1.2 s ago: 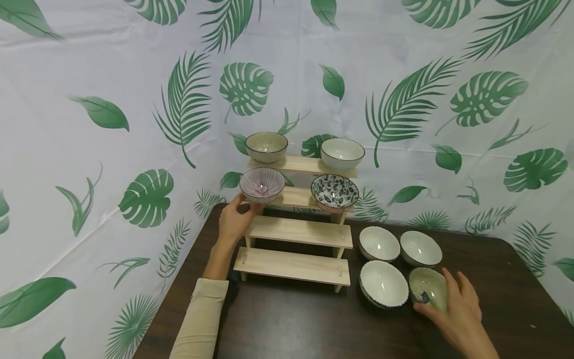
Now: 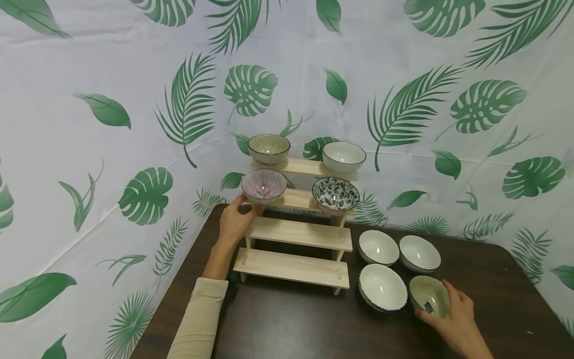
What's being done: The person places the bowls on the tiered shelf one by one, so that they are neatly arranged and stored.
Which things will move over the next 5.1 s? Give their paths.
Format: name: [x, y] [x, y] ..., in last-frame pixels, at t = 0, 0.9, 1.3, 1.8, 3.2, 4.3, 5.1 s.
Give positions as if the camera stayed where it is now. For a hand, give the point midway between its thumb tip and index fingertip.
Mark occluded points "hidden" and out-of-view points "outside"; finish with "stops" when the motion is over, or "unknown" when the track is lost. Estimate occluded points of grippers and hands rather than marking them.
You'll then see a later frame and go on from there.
olive bowl with blue motif: [430, 297] [426, 278] [401, 274] [373, 263] [325, 240] [316, 235] [308, 232]
right hand: [434, 292] [428, 273] [404, 271] [374, 260] [326, 240] [317, 234] [310, 231]

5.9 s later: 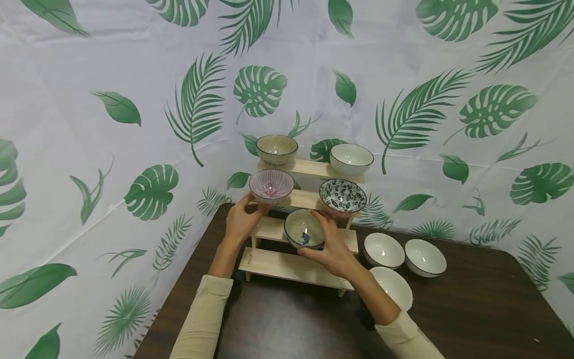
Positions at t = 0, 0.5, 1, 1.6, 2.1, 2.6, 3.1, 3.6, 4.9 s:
olive bowl with blue motif: [305, 230] [300, 228] [292, 227] [285, 226] [280, 225] [275, 224] [270, 224] stops
left hand: [269, 198] [269, 199] [268, 198] [267, 198] [265, 197] [257, 193] stops
right hand: [307, 229] [302, 228] [296, 226] [290, 223] [284, 222] [279, 223] [274, 225] [271, 225] [287, 234]

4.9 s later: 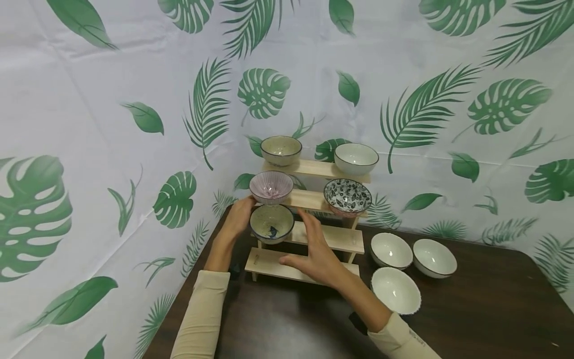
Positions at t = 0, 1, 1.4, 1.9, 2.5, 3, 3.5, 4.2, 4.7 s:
right hand: [291, 234] [319, 251] [334, 256] [360, 258] [397, 253] [417, 253] [429, 253] [433, 255] [434, 252]

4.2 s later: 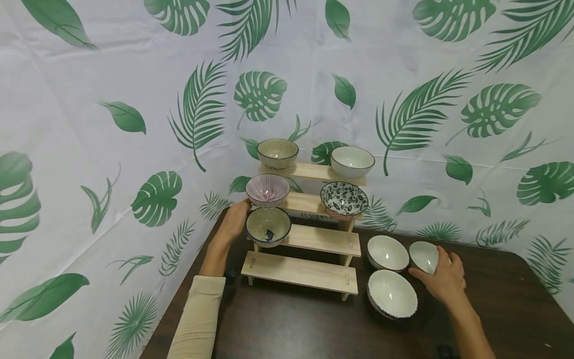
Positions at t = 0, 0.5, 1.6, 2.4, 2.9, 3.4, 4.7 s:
white bowl with dark rim: [429, 259] [428, 258] [439, 260] [437, 255] [429, 256] [412, 256] [372, 249]
right hand: [429, 256] [430, 254] [442, 256] [440, 250] [431, 252] [412, 251] [374, 243]

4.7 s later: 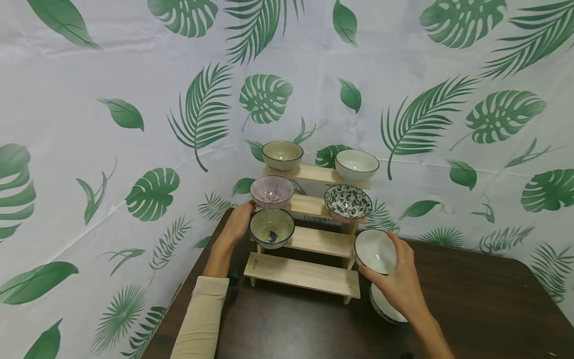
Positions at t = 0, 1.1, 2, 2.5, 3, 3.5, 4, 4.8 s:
white bowl with dark rim: [376, 252] [366, 245] [358, 242] [355, 243] [353, 242] [350, 240] [347, 239] [346, 239]
right hand: [377, 246] [369, 239] [363, 238] [360, 239] [359, 237] [356, 236] [353, 234] [350, 234]

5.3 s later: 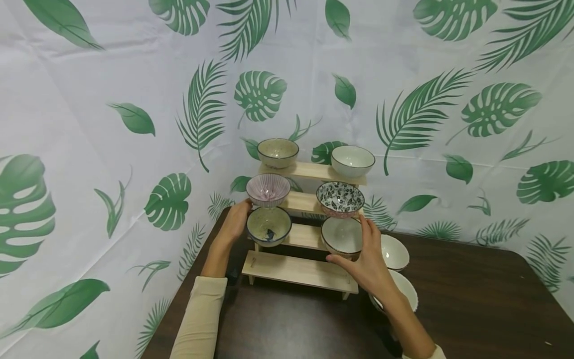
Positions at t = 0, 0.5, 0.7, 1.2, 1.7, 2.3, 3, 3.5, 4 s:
white bowl with scalloped patterned rim: [394, 293] [394, 293] [394, 293] [394, 293] [394, 293] [389, 293] [387, 294] [380, 291] [354, 293]
right hand: [348, 234] [361, 248] [366, 254] [379, 270] [391, 280] [388, 288] [384, 290] [375, 289] [351, 292]

